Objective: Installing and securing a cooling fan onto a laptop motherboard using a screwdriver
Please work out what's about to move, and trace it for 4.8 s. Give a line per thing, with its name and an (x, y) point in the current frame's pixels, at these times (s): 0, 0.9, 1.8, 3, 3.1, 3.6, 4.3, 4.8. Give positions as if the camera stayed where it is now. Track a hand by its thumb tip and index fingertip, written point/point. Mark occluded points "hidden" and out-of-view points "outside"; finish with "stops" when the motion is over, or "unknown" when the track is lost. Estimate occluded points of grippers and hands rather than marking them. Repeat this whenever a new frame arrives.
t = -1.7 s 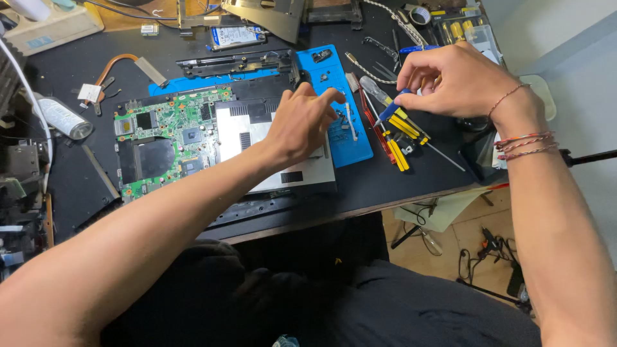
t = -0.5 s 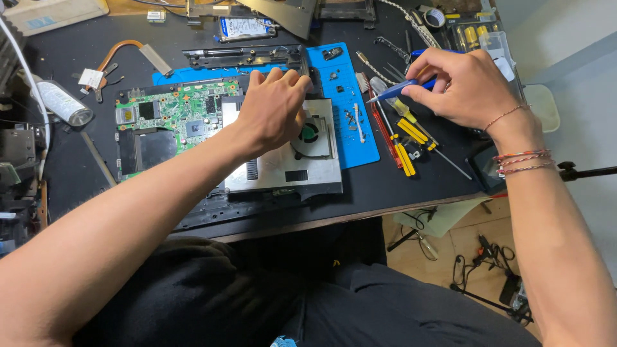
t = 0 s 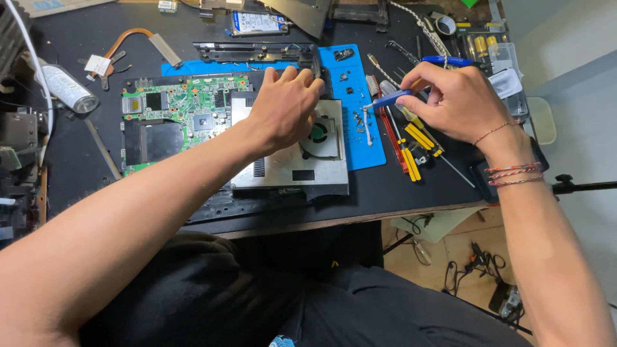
blue-handled precision screwdriver: (391, 97) (387, 98) (381, 100) (358, 73) (352, 70) (337, 63) (334, 68) (353, 75)
left hand: (309, 111)/(313, 93) (346, 106)/(340, 121) (314, 83)/(331, 83) (324, 90)/(322, 94) (317, 88)/(318, 92) (288, 84)/(298, 83) (291, 85)/(298, 89) (310, 91)/(313, 99)
right hand: (401, 102)/(410, 92) (404, 96)/(407, 86) (391, 102)/(398, 92) (380, 74)/(387, 61) (375, 71)/(382, 58) (361, 61)/(367, 49) (356, 66)/(362, 52) (374, 72)/(380, 61)

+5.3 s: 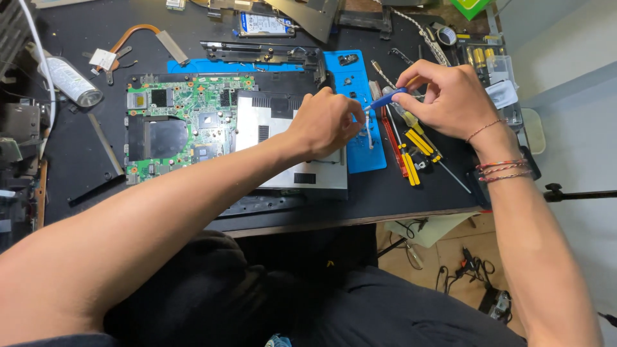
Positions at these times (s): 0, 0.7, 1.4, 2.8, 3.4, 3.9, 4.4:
blue-handled precision screwdriver: (385, 100) (381, 92) (378, 88) (377, 72) stops
tiny screw: hidden hidden (339, 105) (336, 86) stops
left hand: (358, 122)/(361, 126) (332, 107)/(340, 110) (341, 103)/(338, 109) (332, 86)/(338, 91) (333, 84)/(338, 91) (333, 85)/(337, 92) (331, 89)/(337, 95)
right hand: (398, 99)/(403, 90) (399, 88)/(403, 79) (396, 83)/(402, 73) (399, 69)/(407, 60) stops

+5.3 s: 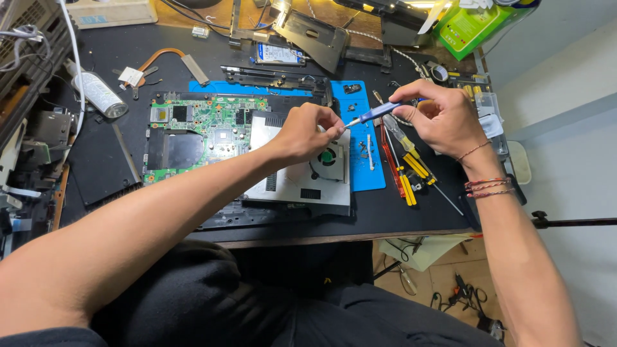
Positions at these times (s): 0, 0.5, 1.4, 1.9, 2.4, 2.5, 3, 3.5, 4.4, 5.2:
blue-handled precision screwdriver: (378, 112) (379, 108) (379, 108) (379, 109) (378, 105) (378, 105) (373, 125) (327, 157) (316, 162) (313, 164)
tiny screw: (344, 127) (344, 123) (344, 123) (344, 126) (342, 118) (343, 117) (350, 143) (307, 179) (300, 179) (299, 179)
left hand: (339, 130)/(342, 131) (338, 125)/(343, 129) (340, 124)/(344, 132) (339, 125)/(344, 132) (339, 121)/(343, 124) (340, 120)/(345, 121) (289, 132)/(295, 131) (274, 141)/(279, 138) (269, 138)/(275, 140) (276, 145)/(281, 148)
right hand: (396, 104)/(393, 97) (399, 103)/(396, 97) (399, 102)/(397, 97) (396, 102)/(393, 97) (396, 99)/(396, 91) (396, 99)/(397, 90) (392, 114)/(389, 107) (339, 147)/(334, 146) (324, 154)/(318, 151) (325, 154)/(318, 153)

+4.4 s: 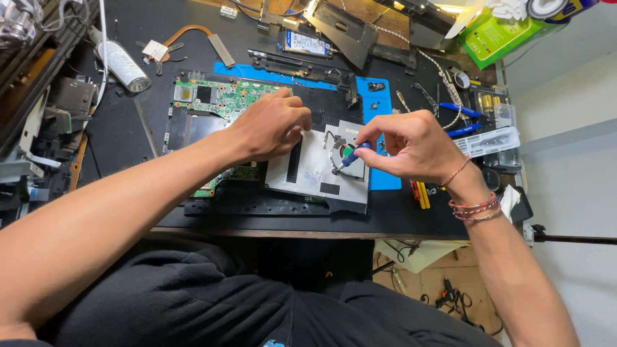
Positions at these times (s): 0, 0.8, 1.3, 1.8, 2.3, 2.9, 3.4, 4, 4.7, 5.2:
blue-handled precision screwdriver: (353, 156) (349, 159) (351, 154) (358, 137) (362, 126) (354, 132) (345, 137) (350, 132) (358, 121) (357, 119)
tiny screw: (335, 173) (333, 172) hidden hidden hidden hidden hidden hidden (328, 131) (326, 127)
left hand: (297, 128)/(303, 131) (305, 136)/(309, 139) (327, 174)/(332, 168) (329, 150)/(325, 154) (322, 145)/(328, 144) (316, 149)/(321, 147) (314, 153)/(317, 142) (317, 148)/(317, 148) (321, 134)/(322, 136) (319, 130)/(321, 131)
right hand: (362, 149)/(357, 145) (362, 150)/(356, 147) (366, 143)/(359, 139) (380, 128)/(373, 121) (384, 118)/(381, 113) (372, 124)/(367, 118) (363, 132)/(358, 126) (369, 127)/(363, 119) (378, 118)/(375, 110) (380, 117)/(377, 109)

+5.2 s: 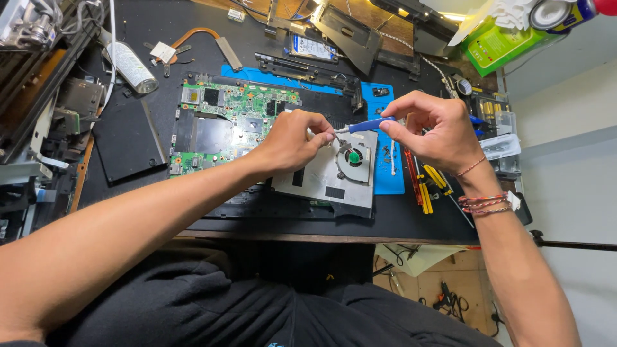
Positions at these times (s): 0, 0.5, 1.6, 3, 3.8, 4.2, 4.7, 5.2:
blue-handled precision screwdriver: (366, 125) (367, 123) (377, 156) (362, 163) (372, 153) stops
tiny screw: (335, 132) (333, 128) (351, 169) (343, 177) hidden hidden hidden hidden
left hand: (328, 135)/(329, 136) (328, 133)/(331, 135) (319, 156)/(330, 154) (319, 158)/(327, 159) (361, 169)/(356, 162) (362, 170)/(360, 160) stops
right hand: (389, 124)/(387, 117) (393, 126)/(387, 117) (392, 151)/(388, 147) (376, 158)/(372, 155) (357, 158)/(376, 152) (362, 156)/(377, 152) (362, 159)/(380, 153) (362, 161)/(383, 153)

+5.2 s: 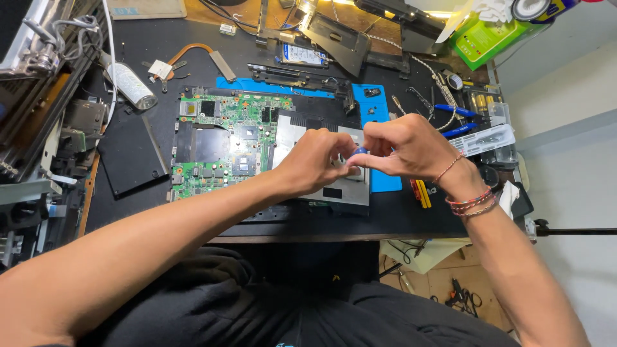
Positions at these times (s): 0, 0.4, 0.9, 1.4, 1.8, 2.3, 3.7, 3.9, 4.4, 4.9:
blue-handled precision screwdriver: (359, 152) (357, 155) (355, 157) (357, 155) (361, 149) (359, 149) (370, 150) (394, 139) (435, 134) (440, 132)
left hand: (355, 170)/(354, 160) (355, 171)/(362, 149) (353, 175)/(361, 142) (350, 172)/(361, 139) (351, 167)/(362, 137) (349, 166)/(359, 139) (344, 162)/(361, 144) (363, 155)/(379, 139) (386, 158)/(391, 160) (392, 150)/(396, 151)
right hand: (352, 159)/(372, 150) (357, 155)/(370, 148) (356, 159)/(366, 148) (355, 152)/(372, 147) (355, 154)/(366, 146) (355, 152)/(365, 145) (375, 141)/(385, 134) (402, 126)/(413, 121) (440, 123)/(451, 120) (441, 119)/(459, 123)

